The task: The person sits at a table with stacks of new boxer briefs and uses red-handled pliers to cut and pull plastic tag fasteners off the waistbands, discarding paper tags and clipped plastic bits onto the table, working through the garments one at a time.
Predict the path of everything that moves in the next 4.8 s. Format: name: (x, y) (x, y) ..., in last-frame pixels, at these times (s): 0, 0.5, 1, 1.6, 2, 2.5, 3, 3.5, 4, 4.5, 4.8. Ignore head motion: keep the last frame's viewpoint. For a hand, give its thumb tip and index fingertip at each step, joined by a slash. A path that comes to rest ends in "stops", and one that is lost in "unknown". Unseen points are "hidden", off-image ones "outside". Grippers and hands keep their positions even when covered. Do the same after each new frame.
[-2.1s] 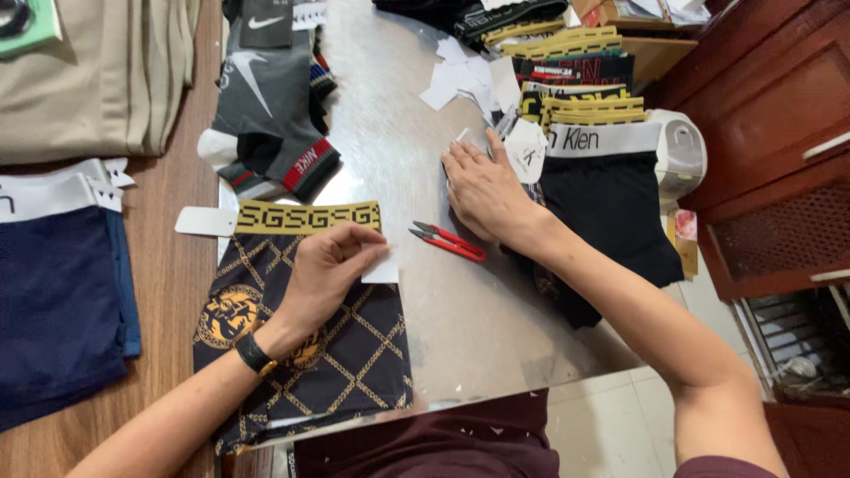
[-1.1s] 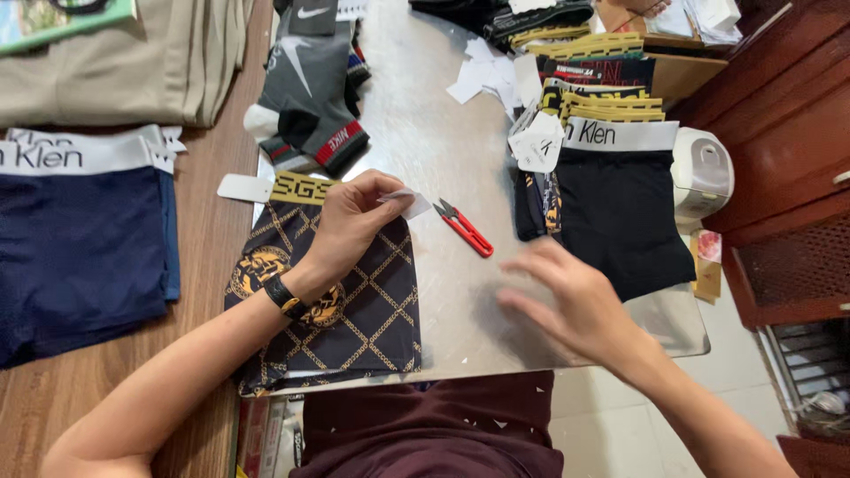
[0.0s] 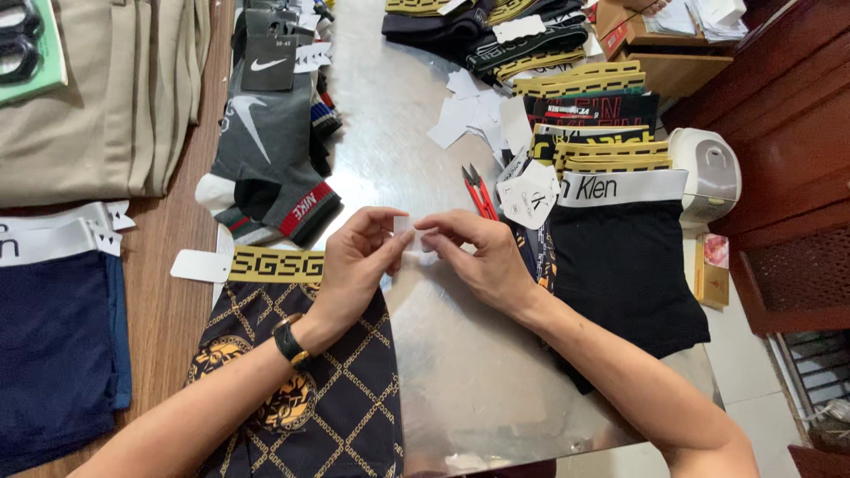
red-handled thread snips: (481, 197) (481, 197) (481, 197) (481, 197) (481, 197) (481, 197) (481, 197) (463, 204) (447, 197) (434, 228) (427, 234)
small white paper piece: (410, 235) (422, 238) (426, 244) (431, 244) (429, 249) (424, 248) (430, 257) (418, 233) (398, 210) (393, 202) (390, 198)
left hand: (407, 234)/(407, 217) (416, 252)/(416, 228) (414, 246)/(419, 238) (410, 244)/(417, 243) (413, 246)/(420, 247) (414, 252)/(422, 246) (409, 262)/(417, 254) (401, 239)/(407, 229) (393, 221)/(399, 215) (389, 213)/(396, 210) (385, 208)/(393, 206)
right hand: (431, 240)/(424, 221) (432, 244)/(427, 220) (441, 237)/(435, 234) (437, 244)/(434, 238) (441, 236)/(437, 245) (435, 249)/(430, 244) (449, 247)/(446, 240) (482, 224)/(480, 202) (456, 223)/(442, 202) (435, 244)/(417, 244) (432, 245)/(413, 252)

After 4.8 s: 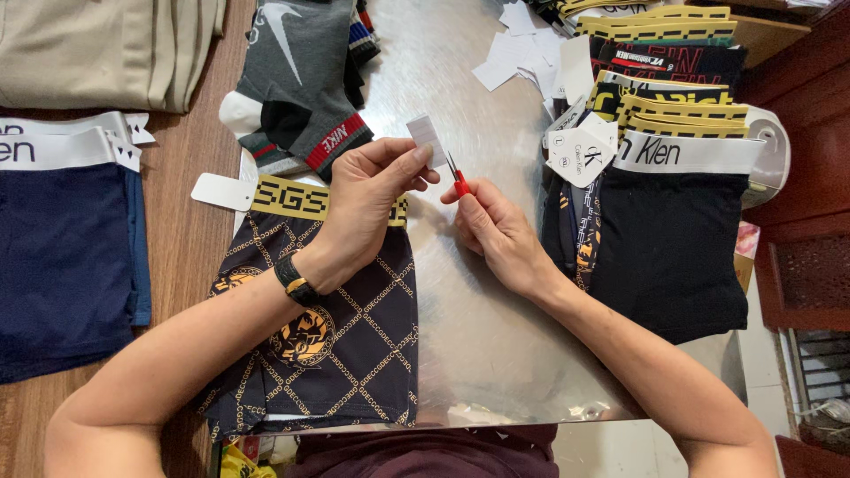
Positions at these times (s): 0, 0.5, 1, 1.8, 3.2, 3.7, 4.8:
red-handled thread snips: (461, 186) (459, 187) (462, 187) (460, 187) (463, 189) (504, 170) (467, 189)
small white paper piece: (426, 141) (435, 152) (437, 152) (438, 161) (444, 173) (431, 164) (450, 174)
left hand: (420, 152)/(428, 151) (428, 163)/(439, 163) (431, 164)/(441, 164) (433, 175)/(441, 174) (437, 180)/(445, 181) (425, 165)/(431, 155) (438, 175)/(448, 169)
right hand: (466, 198)/(444, 204) (462, 200)/(444, 205) (465, 199)/(447, 207) (466, 197)/(448, 208) (469, 198)/(451, 210) (521, 149)/(478, 168) (471, 201)/(448, 206)

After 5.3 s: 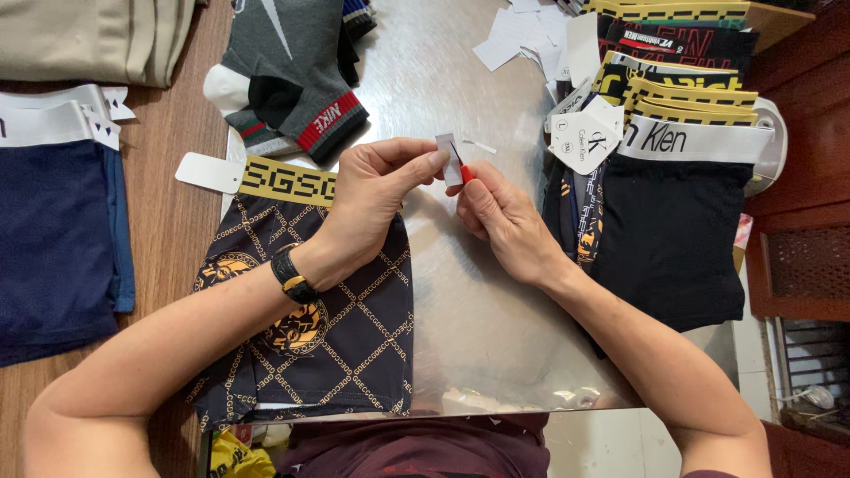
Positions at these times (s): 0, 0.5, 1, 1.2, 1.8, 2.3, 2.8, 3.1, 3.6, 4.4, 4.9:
red-handled thread snips: (466, 174) (464, 173) (463, 174) (464, 173) (484, 169) (513, 155) (527, 153) (526, 153) (472, 192) (466, 175) (469, 176)
small white paper piece: (449, 158) (446, 157) (446, 164) (445, 164) (441, 166) (451, 174) (450, 176) (447, 173) (433, 153) stops
left hand: (434, 158)/(444, 154) (431, 156)/(442, 153) (433, 160)/(442, 159) (433, 162)/(442, 161) (429, 158)/(438, 153) (440, 169)/(449, 165) (446, 183)/(451, 164) (443, 180)/(452, 178) (427, 154)/(436, 153) (429, 159)/(440, 155) (431, 160)/(440, 163)
right hand: (472, 182)/(448, 195) (473, 180)/(449, 198) (473, 178)/(452, 201) (475, 180)/(457, 204) (488, 161)/(467, 186) (516, 139)/(489, 164) (478, 172)/(499, 176) (479, 171)/(510, 179) (487, 172)/(459, 210) (485, 174)/(463, 212) (486, 173)/(475, 212)

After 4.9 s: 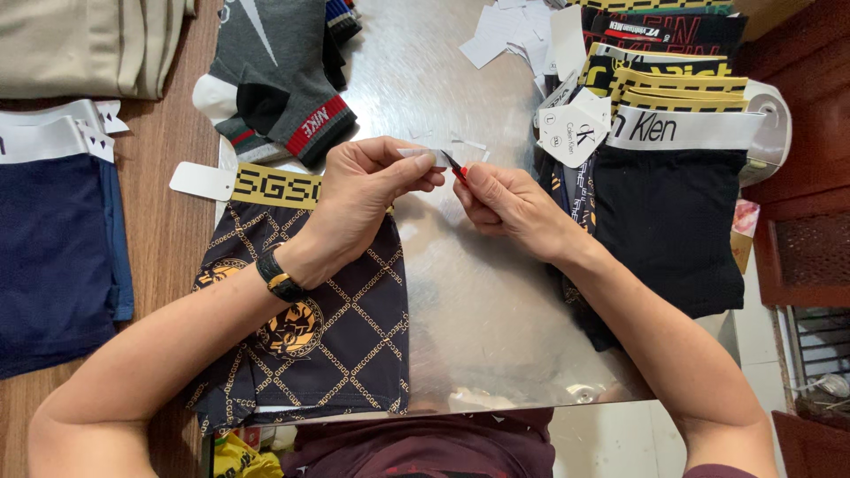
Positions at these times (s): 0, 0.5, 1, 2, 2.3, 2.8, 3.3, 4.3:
red-handled thread snips: (461, 173) (461, 173) (510, 148) (450, 174) (450, 174) (454, 174) (454, 180) (457, 167)
small white paper piece: (422, 157) (424, 162) (452, 198) (427, 139) (428, 139) (426, 139) (428, 161) (428, 152)
left hand: (421, 158)/(431, 160) (425, 164)/(432, 165) (443, 209)/(459, 184) (412, 144)/(424, 140) (414, 145)/(426, 142) (411, 140)/(423, 141) (420, 151)/(427, 157) (412, 145)/(425, 147)
right hand: (477, 169)/(467, 208) (477, 166)/(476, 207) (469, 175)/(506, 183) (464, 176)/(444, 198) (462, 177)/(444, 201) (468, 174)/(454, 205) (466, 179)/(453, 209) (471, 166)/(453, 197)

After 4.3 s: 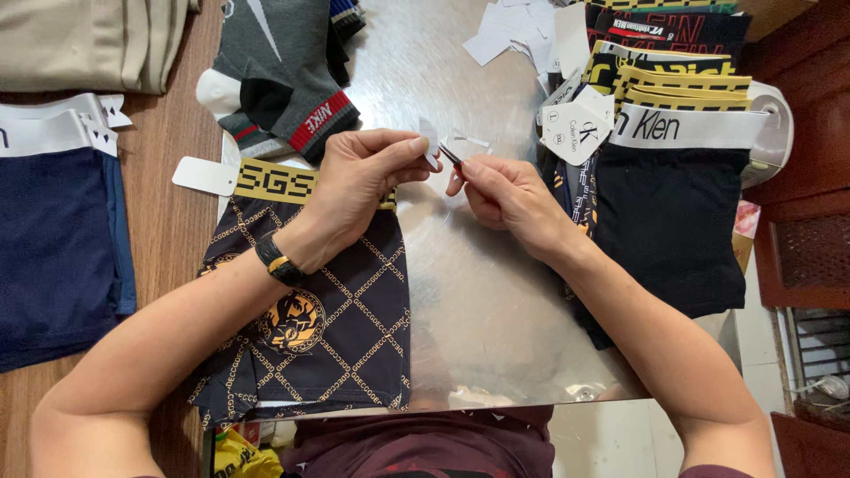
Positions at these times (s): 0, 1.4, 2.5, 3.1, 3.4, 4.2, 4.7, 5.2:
red-handled thread snips: (460, 163) (468, 186) (461, 160) (454, 165) (451, 165) (456, 174) (474, 146) (496, 118)
small white paper piece: (430, 149) (430, 163) (429, 151) (434, 154) (433, 154) (427, 168) (432, 155) (398, 124)
left hand: (415, 141)/(427, 143) (424, 153)/(431, 159) (417, 142)/(430, 146) (422, 151)/(435, 152) (420, 150)/(432, 153) (425, 159)/(428, 161) (423, 152)/(431, 156) (394, 131)/(402, 133)
right hand: (473, 162)/(455, 194) (469, 171)/(455, 206) (477, 160)/(457, 191) (469, 165)/(451, 194) (466, 166)/(451, 195) (468, 169)/(457, 207) (480, 152)/(465, 178) (479, 134)/(496, 122)

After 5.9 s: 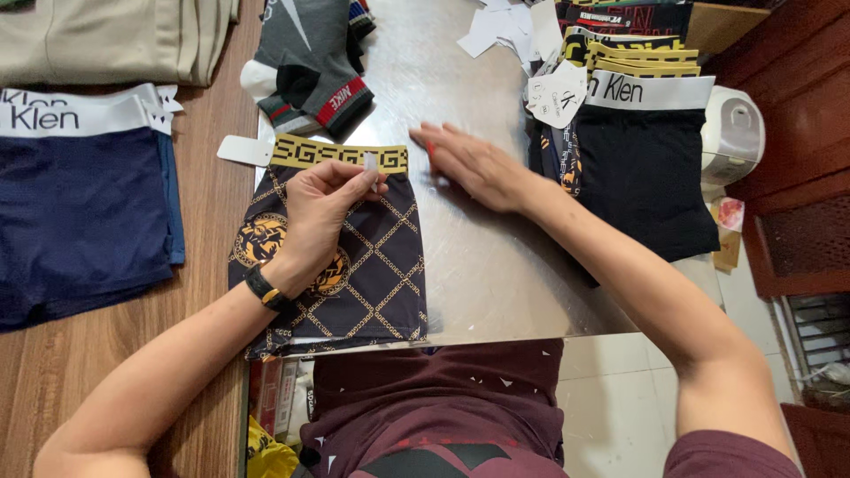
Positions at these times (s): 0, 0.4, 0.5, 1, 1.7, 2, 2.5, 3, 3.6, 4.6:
red-handled thread snips: (432, 149) (531, 343) (589, 384) (479, 176) (493, 161) (493, 161) (493, 161) (493, 161) (493, 161) hidden
small white paper piece: (371, 162) (375, 161) (378, 159) (395, 180) (403, 196) (407, 193) (406, 188) (396, 201) (390, 194) (428, 156)
left hand: (366, 171)/(373, 171) (375, 170)/(379, 168) (377, 171)/(380, 169) (396, 191)/(393, 186) (401, 201)/(398, 197) (405, 202)/(402, 194) (396, 189)/(403, 182) (395, 201)/(391, 191) (386, 196)/(385, 184) (392, 189)/(385, 161)
right hand: (438, 159)/(416, 132) (542, 355)/(500, 317) (585, 377)/(543, 339) (471, 192)/(486, 175) (413, 196)/(408, 191) (416, 190)/(410, 185) (422, 185)/(414, 177) (456, 441)/(443, 411) (529, 354)/(535, 340) (433, 152)/(432, 154)

